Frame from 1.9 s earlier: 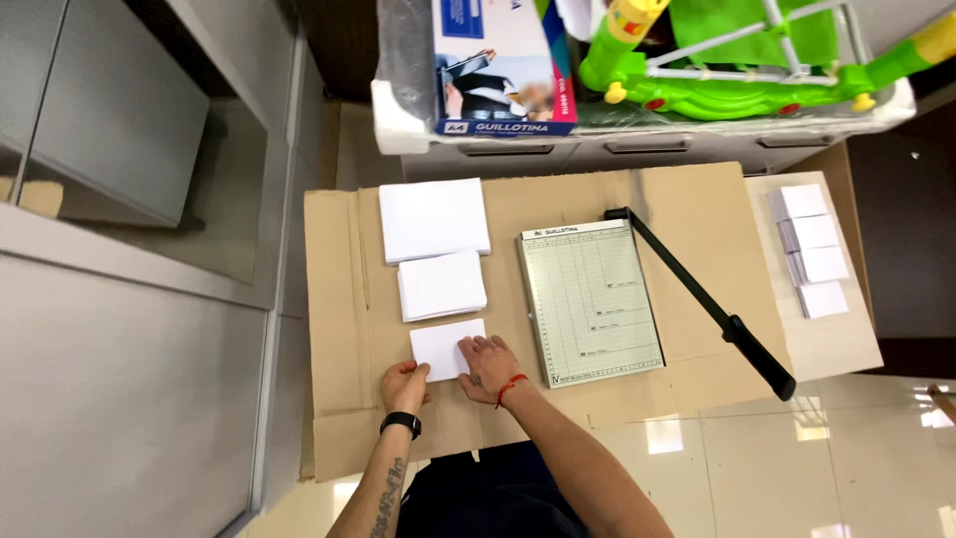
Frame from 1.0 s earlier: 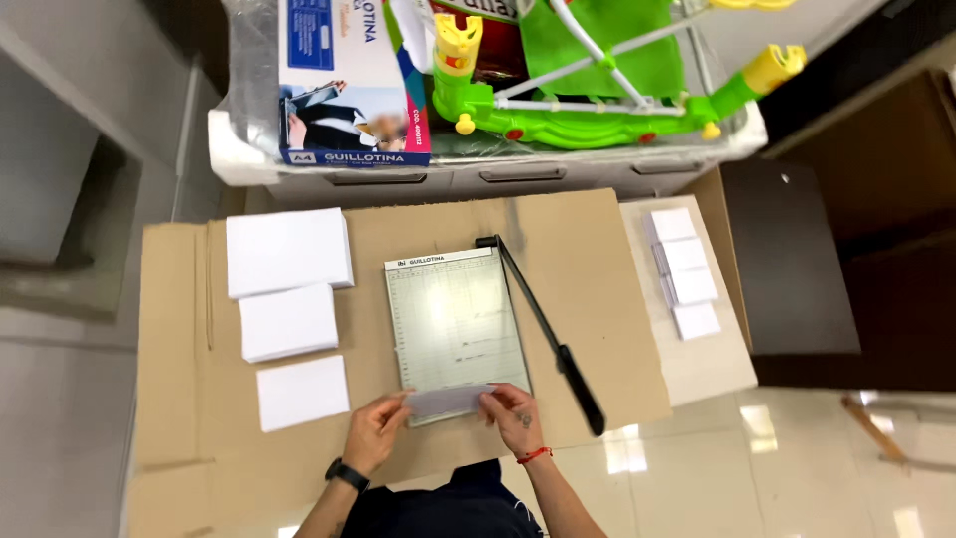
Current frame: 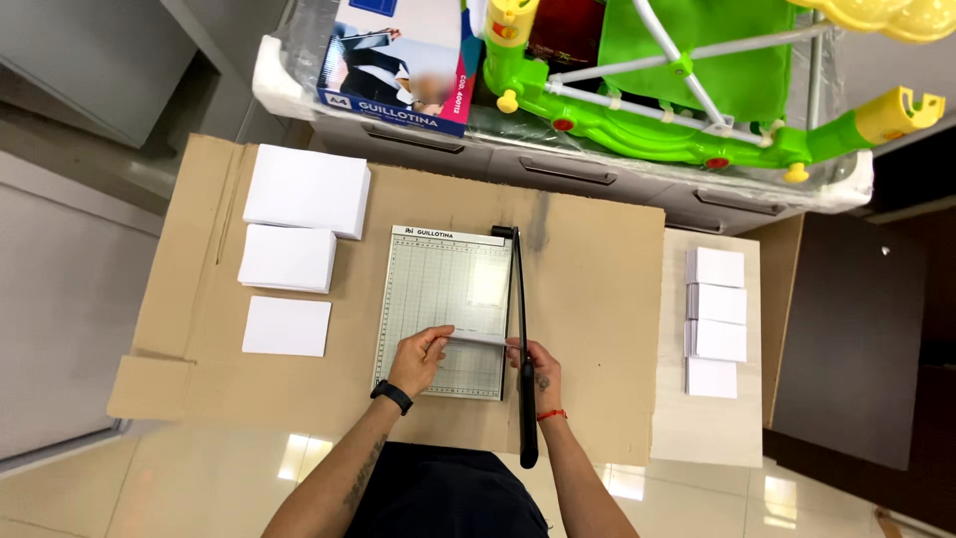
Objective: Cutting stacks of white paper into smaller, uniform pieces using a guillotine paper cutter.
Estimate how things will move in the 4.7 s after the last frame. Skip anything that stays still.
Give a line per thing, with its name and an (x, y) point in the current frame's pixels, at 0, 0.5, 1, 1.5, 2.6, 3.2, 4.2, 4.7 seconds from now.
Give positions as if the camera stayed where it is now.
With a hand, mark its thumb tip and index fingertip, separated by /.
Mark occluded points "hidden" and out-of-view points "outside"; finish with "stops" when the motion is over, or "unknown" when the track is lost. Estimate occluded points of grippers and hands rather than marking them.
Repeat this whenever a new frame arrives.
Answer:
thin bunch of white paper sheets: (476, 339) (466, 361) (462, 362) (452, 398) (514, 290) stops
left hand: (444, 337)/(457, 329) (433, 336)/(438, 343) (429, 339)/(434, 347) (458, 363)/(457, 370) (491, 297)/(500, 279) stops
right hand: (508, 346)/(508, 337) (500, 355)/(506, 357) (495, 361)/(497, 359) (468, 391)/(472, 390) (529, 309)/(526, 318) (531, 309)/(529, 321) (511, 403)/(494, 425) (517, 411)/(496, 432)

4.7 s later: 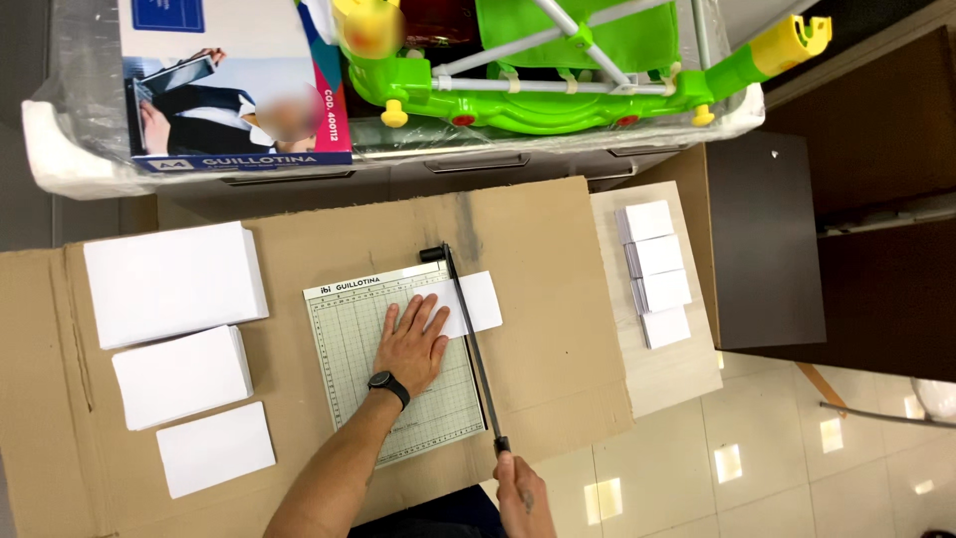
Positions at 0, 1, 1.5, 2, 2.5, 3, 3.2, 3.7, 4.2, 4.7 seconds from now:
black guillotine blade arm: (480, 374) (500, 377) stops
thin bunch of white paper sheets: (462, 306) (472, 307) (482, 296) stops
thin bunch of white paper sheets: (215, 450) (215, 450) (215, 450) (215, 450) (215, 450) (196, 444) (195, 441) (193, 444) (189, 445) (182, 449)
left hand: (446, 337)/(447, 307) (464, 345)/(455, 311) (450, 338)/(443, 302) (411, 401)/(405, 374) (237, 534)/(237, 517) (213, 524)/(211, 510) (216, 516)/(213, 504) (183, 520)/(169, 502) (176, 485)/(178, 474) (175, 481)/(177, 471)
right hand: (507, 451)/(490, 476) (479, 324)/(478, 320) (529, 361)/(531, 365) (451, 464)/(457, 465) (234, 482)/(227, 461) (243, 461)/(229, 438) (240, 466)/(229, 435) (234, 470)/(220, 427) (224, 471)/(218, 430) (194, 486)/(204, 435)

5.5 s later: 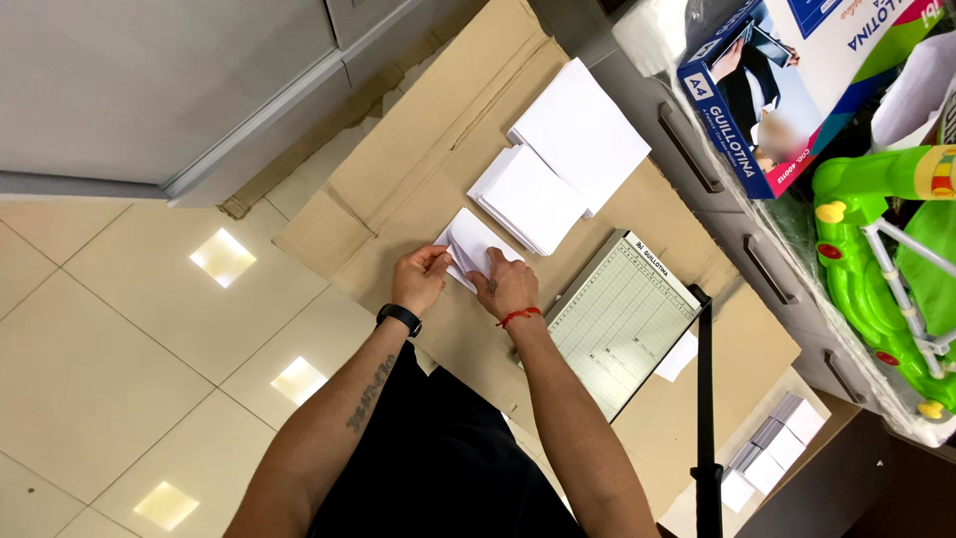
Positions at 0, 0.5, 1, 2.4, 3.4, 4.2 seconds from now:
thin bunch of white paper sheets: (482, 251) (483, 251) (481, 250) (566, 340) (601, 379) (676, 352)
left hand: (447, 256)/(451, 250) (448, 255)/(451, 250) (443, 253)/(438, 242) (533, 323)/(535, 320) (587, 358)/(584, 364) (675, 354)/(685, 342)
right hand: (468, 275)/(489, 253) (465, 274)/(489, 253) (466, 268)/(487, 254) (597, 370)/(599, 365) (628, 408)/(622, 404) (678, 380)/(677, 378)

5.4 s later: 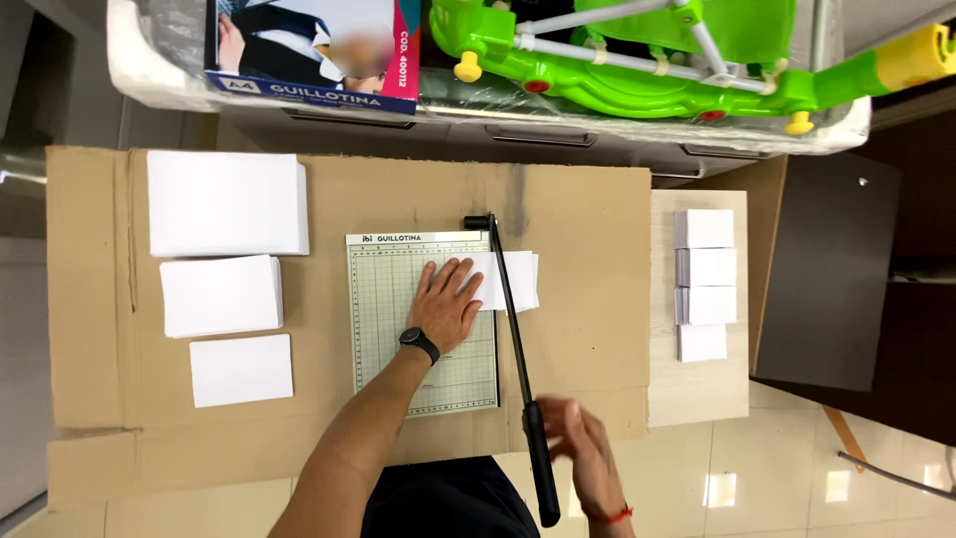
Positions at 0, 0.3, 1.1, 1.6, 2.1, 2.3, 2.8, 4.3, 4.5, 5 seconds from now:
black guillotine blade arm: (521, 369) (517, 369) (504, 346) (520, 374) stops
thin bunch of white paper sheets: (494, 281) (496, 281) (507, 281) (511, 280) (505, 280) (519, 278) (512, 285) stops
thin bunch of white paper sheets: (242, 371) (242, 371) (242, 371) (242, 371) (242, 371) (242, 371) (242, 371) (223, 367) (219, 368) (209, 373)
left hand: (480, 302)/(480, 274) (481, 302)/(481, 274) (488, 304)/(488, 278) (493, 303)/(489, 275) (490, 310)/(491, 281) (491, 305)/(492, 277) (485, 305)/(489, 276) (233, 428)/(228, 415) stops
right hand: (573, 397)/(532, 399) (529, 427)/(505, 446) (516, 418)/(498, 443) (545, 363)/(551, 396) (517, 294)/(514, 294) (534, 288)/(532, 290) (517, 411)/(518, 418) (260, 400)/(251, 362) (258, 401)/(246, 361) (245, 407)/(225, 351)

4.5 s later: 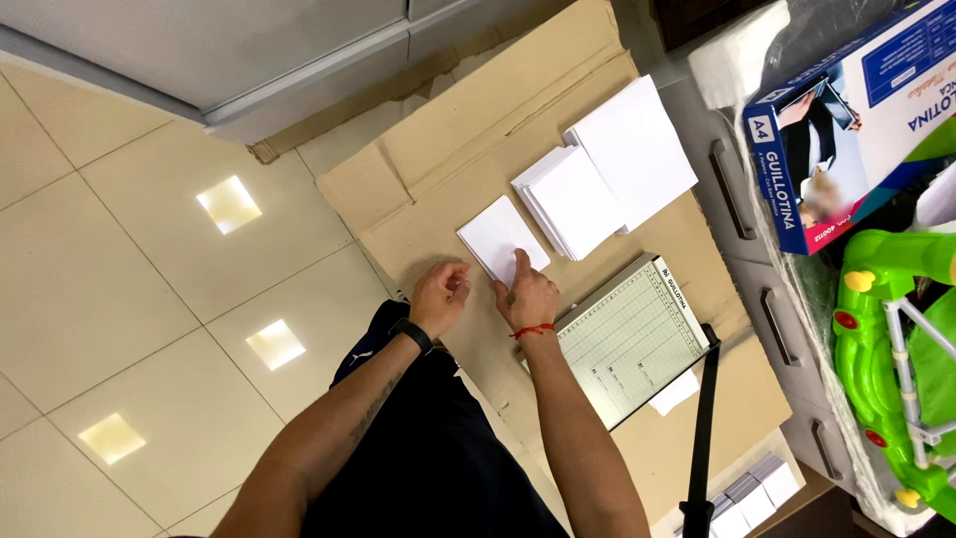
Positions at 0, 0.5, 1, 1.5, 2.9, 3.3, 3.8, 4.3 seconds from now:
thin bunch of white paper sheets: (503, 241) (504, 240) (502, 242) (504, 243) (559, 412) (620, 408) (664, 389) (668, 387)
left hand: (468, 283)/(467, 269) (465, 283)/(464, 271) (457, 256)/(459, 247) (481, 235)/(471, 237) (586, 387)/(578, 382) (633, 396)/(645, 382) (650, 388)/(664, 379) (652, 390)/(663, 377)
right hand: (496, 286)/(518, 255) (494, 283)/(525, 239) (496, 281)/(527, 236) (503, 285)/(525, 242) (573, 429)/(574, 428) (607, 425)/(599, 433) (650, 405)/(646, 408) (661, 420)/(647, 419)

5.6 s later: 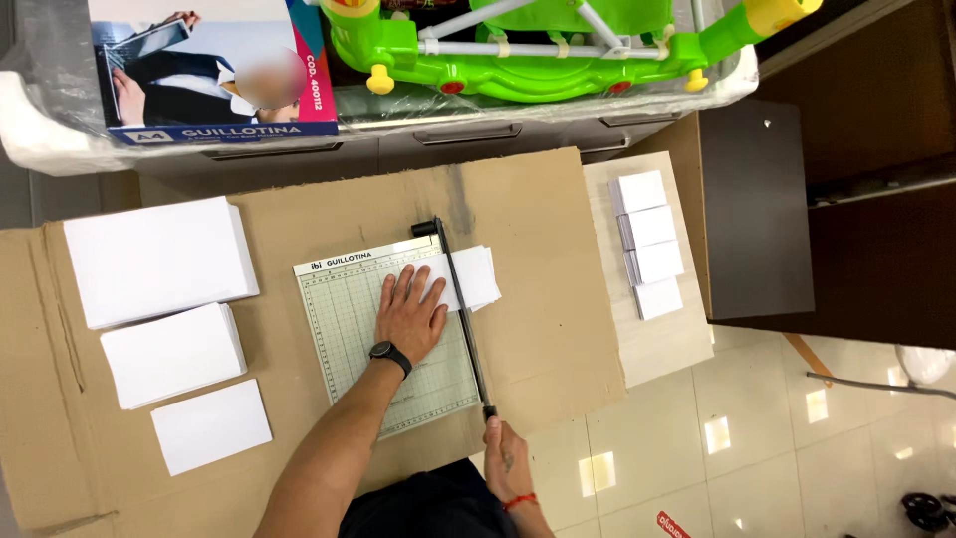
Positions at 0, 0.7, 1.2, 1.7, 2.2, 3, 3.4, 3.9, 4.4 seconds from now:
thin bunch of white paper sheets: (212, 426) (212, 426) (212, 426) (212, 426) (212, 426) (212, 426) (198, 416) stops
left hand: (444, 306)/(441, 280) (448, 304)/(442, 275) (449, 311)/(441, 277) (447, 311)/(438, 276) (343, 422)/(341, 403) (224, 490)/(217, 480) (212, 485)/(205, 474) (216, 485)/(209, 476) (198, 485)/(181, 472)
right hand: (497, 416)/(482, 442) (490, 335)/(491, 352) (485, 287)/(483, 288) (498, 391)/(508, 400) (389, 449)/(399, 449) (248, 437)/(228, 410) (229, 448)/(213, 411) (230, 443)/(213, 405) (228, 451)/(207, 408)

